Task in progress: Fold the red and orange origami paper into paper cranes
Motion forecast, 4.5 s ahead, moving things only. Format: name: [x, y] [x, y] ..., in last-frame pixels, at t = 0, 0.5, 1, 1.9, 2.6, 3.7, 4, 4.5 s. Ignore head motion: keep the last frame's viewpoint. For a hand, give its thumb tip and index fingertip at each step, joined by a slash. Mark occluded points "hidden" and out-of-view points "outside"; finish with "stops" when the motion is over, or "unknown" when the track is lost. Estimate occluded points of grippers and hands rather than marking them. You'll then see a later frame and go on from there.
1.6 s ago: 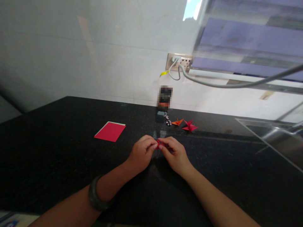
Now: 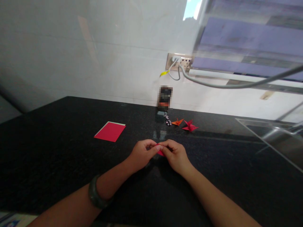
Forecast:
left hand: [160, 147]/[160, 149] [157, 140]/[157, 150] [158, 142]/[157, 150] [161, 150]/[158, 157] [162, 147]/[160, 157] [159, 147]/[155, 157] [159, 146]/[160, 154] [162, 153]/[165, 147]
right hand: [160, 147]/[157, 148] [160, 148]/[156, 146] [158, 154]/[154, 146] [161, 146]/[162, 152] [161, 145]/[162, 151] [158, 146]/[161, 152] [159, 144]/[163, 150] [161, 142]/[165, 149]

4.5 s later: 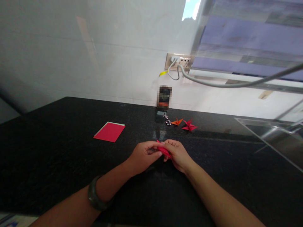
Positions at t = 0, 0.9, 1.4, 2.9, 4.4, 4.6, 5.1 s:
red paper crane: [163, 150] [158, 142] [159, 142] [158, 144] [157, 153] stops
left hand: [161, 153]/[165, 147] [159, 147]/[158, 146] [159, 149]/[161, 147] [160, 146]/[160, 145] [160, 144]/[160, 149] stops
right hand: [161, 142]/[164, 149] [160, 145]/[161, 144] [160, 145]/[160, 144] [160, 146]/[160, 146] stops

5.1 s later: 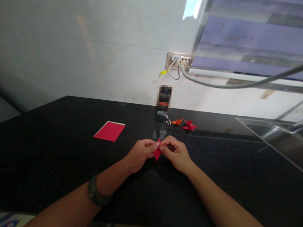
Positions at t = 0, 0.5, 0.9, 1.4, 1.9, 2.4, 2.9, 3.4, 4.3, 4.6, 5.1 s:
left hand: [160, 144]/[161, 148] [160, 145]/[161, 148] [161, 147]/[161, 148] [159, 142]/[158, 143] [158, 146]/[160, 145] [157, 146]/[160, 143] [158, 145]/[161, 142] [157, 145]/[158, 143] [157, 146]/[160, 143] [157, 146]/[160, 144] [159, 144]/[155, 139]
right hand: [161, 147]/[160, 147] [159, 148]/[159, 148] [158, 150]/[159, 150] [160, 146]/[161, 146] [160, 145]/[161, 146] [160, 146]/[160, 147] [160, 146]/[158, 146] [160, 145]/[159, 146] [162, 145]/[159, 147] [161, 146]/[160, 147] [161, 146]/[160, 141]

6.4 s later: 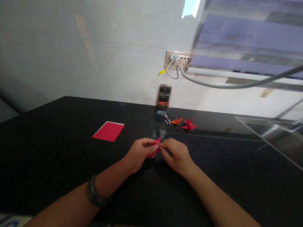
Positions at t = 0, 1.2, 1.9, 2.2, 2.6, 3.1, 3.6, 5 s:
red paper crane: [156, 147] [155, 143] [155, 147] [154, 147] [153, 147] [157, 153] [161, 143] [159, 142]
left hand: [160, 146]/[159, 145] [157, 142]/[157, 145] [159, 143]/[157, 144] [158, 143]/[158, 145] [160, 145]/[157, 148] [161, 150]/[156, 139] [158, 142]/[159, 151] [155, 139]/[156, 147]
right hand: [162, 148]/[158, 149] [161, 147]/[158, 148] [161, 145]/[159, 148] [162, 145]/[162, 149] [160, 148]/[159, 152] [160, 142]/[158, 143] [161, 141]/[162, 144] [164, 139]/[165, 142]

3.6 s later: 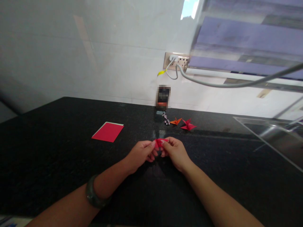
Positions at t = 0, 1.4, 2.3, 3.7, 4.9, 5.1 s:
red paper crane: [160, 144] [158, 142] [158, 140] [191, 133] stops
left hand: [157, 142]/[158, 151] [154, 140]/[155, 148] [152, 140]/[151, 143] [152, 139]/[152, 143] [118, 131]/[113, 132] [117, 130]/[114, 133]
right hand: [160, 141]/[161, 144] [163, 140]/[164, 142] [164, 139]/[165, 142] [202, 127]/[199, 129] [167, 134]/[166, 136] [166, 133]/[165, 136]

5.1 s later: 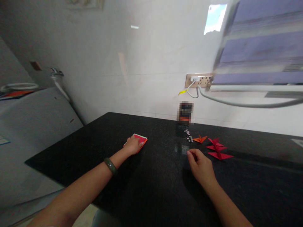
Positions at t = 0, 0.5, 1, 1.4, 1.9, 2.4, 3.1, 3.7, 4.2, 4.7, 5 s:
red origami paper sheet: [138, 140] [163, 143] [169, 153] [153, 145] [177, 160] [181, 147] [178, 155] stops
left hand: [143, 142]/[140, 144] [165, 148]/[165, 151] [182, 160]/[182, 164] [167, 156]/[159, 144] [180, 178]/[178, 162] [171, 145]/[181, 153] [168, 143]/[179, 149] [176, 150]/[179, 148] [177, 152]/[176, 154] stops
right hand: [188, 152]/[187, 154] [188, 148]/[183, 153] [195, 149]/[192, 147] [185, 156]/[185, 156] [185, 167]/[186, 161] [189, 156]/[192, 156] [181, 158]/[185, 160] [184, 151]/[184, 155] stops

